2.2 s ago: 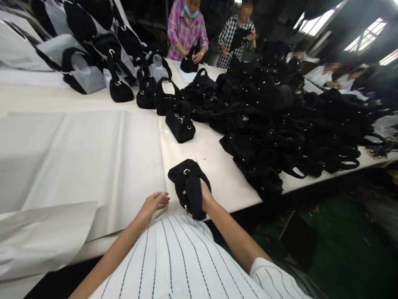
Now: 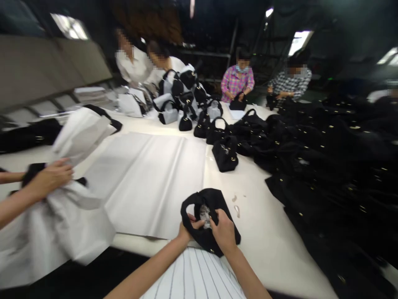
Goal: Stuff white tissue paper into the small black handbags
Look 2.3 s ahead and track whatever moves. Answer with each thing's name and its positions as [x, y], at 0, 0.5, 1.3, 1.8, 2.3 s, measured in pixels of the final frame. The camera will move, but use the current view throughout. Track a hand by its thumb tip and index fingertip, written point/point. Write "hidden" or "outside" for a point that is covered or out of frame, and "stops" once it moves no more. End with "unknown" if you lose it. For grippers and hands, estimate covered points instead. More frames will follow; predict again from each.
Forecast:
small black handbag with gold rings: [210, 219] [207, 211] [212, 211] [213, 213] [216, 214]
right hand: [212, 217]/[212, 214] [206, 217]/[211, 213] [219, 215]/[220, 213] [218, 220]/[220, 217] [219, 220]/[220, 220]

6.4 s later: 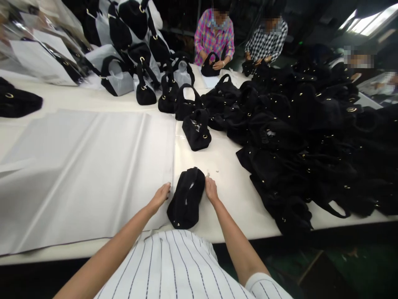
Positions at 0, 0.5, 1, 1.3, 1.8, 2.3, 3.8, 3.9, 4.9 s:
small black handbag with gold rings: [187, 198] [192, 190] [193, 189] [191, 192] [192, 195] [188, 193] [191, 197] [187, 197] [185, 199]
left hand: [171, 184]/[174, 187] [164, 190]/[170, 188] [175, 178]/[183, 180] [168, 177]/[175, 178] [193, 186]/[196, 180] [194, 197]/[193, 194] [181, 197]/[181, 183] [180, 196]/[180, 184] [169, 182]/[172, 182]
right hand: [207, 177]/[202, 179] [222, 186]/[213, 185] [222, 182]/[212, 179] [228, 188]/[220, 185] [194, 195]/[195, 205] [192, 199]/[193, 201] unknown

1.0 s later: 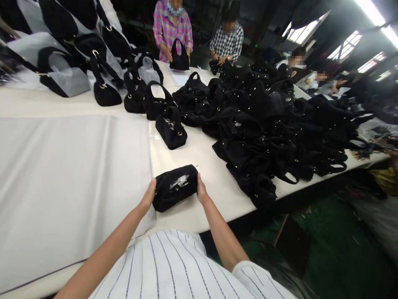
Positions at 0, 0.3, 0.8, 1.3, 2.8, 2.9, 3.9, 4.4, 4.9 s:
small black handbag with gold rings: [175, 188] [174, 191] [174, 194] [170, 192] [174, 195] [169, 196] [168, 199] [169, 186] [153, 155]
left hand: [153, 179]/[162, 180] [146, 179]/[154, 180] [173, 184]/[176, 177] [175, 193]/[173, 191] [162, 196]/[161, 183] [160, 195]/[160, 184] [147, 184]/[151, 185] [157, 184]/[155, 176] [145, 153]/[143, 151]
right hand: [202, 174]/[192, 174] [207, 180]/[200, 178] [175, 192]/[178, 201] [173, 197]/[175, 198] unknown

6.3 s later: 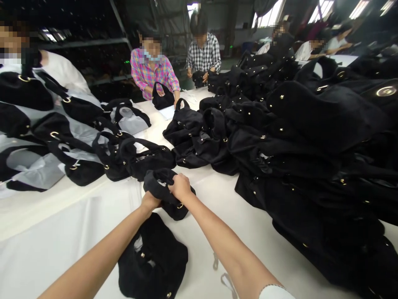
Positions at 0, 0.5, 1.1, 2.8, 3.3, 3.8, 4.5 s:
small black handbag with gold rings: [153, 259] [153, 259] [153, 259] hidden [161, 246] [159, 213] [142, 156]
small black handbag with gold rings: [169, 194] [172, 191] [174, 190] [147, 160] [144, 153] stops
right hand: [170, 185]/[173, 183] [176, 191]/[176, 191] [179, 191]/[177, 193] [151, 186]/[141, 178] [173, 194]/[171, 192] [170, 244]/[182, 217] [157, 169]/[167, 160]

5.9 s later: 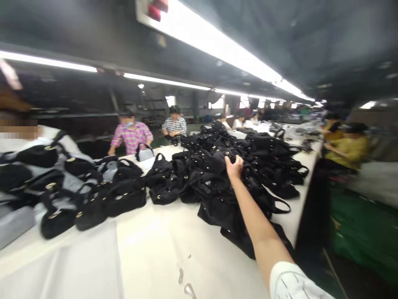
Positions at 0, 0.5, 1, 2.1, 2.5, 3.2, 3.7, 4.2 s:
small black handbag with gold rings: [233, 161] hidden hidden outside outside outside outside outside

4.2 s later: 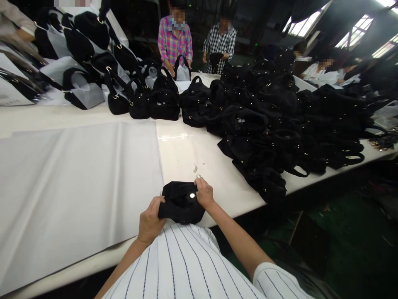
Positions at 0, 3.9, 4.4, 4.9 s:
small black handbag with gold rings: [182, 203] [185, 179] stops
left hand: [159, 212]/[164, 204] [167, 187]/[167, 190] [121, 233]/[131, 229] [122, 231]/[130, 226]

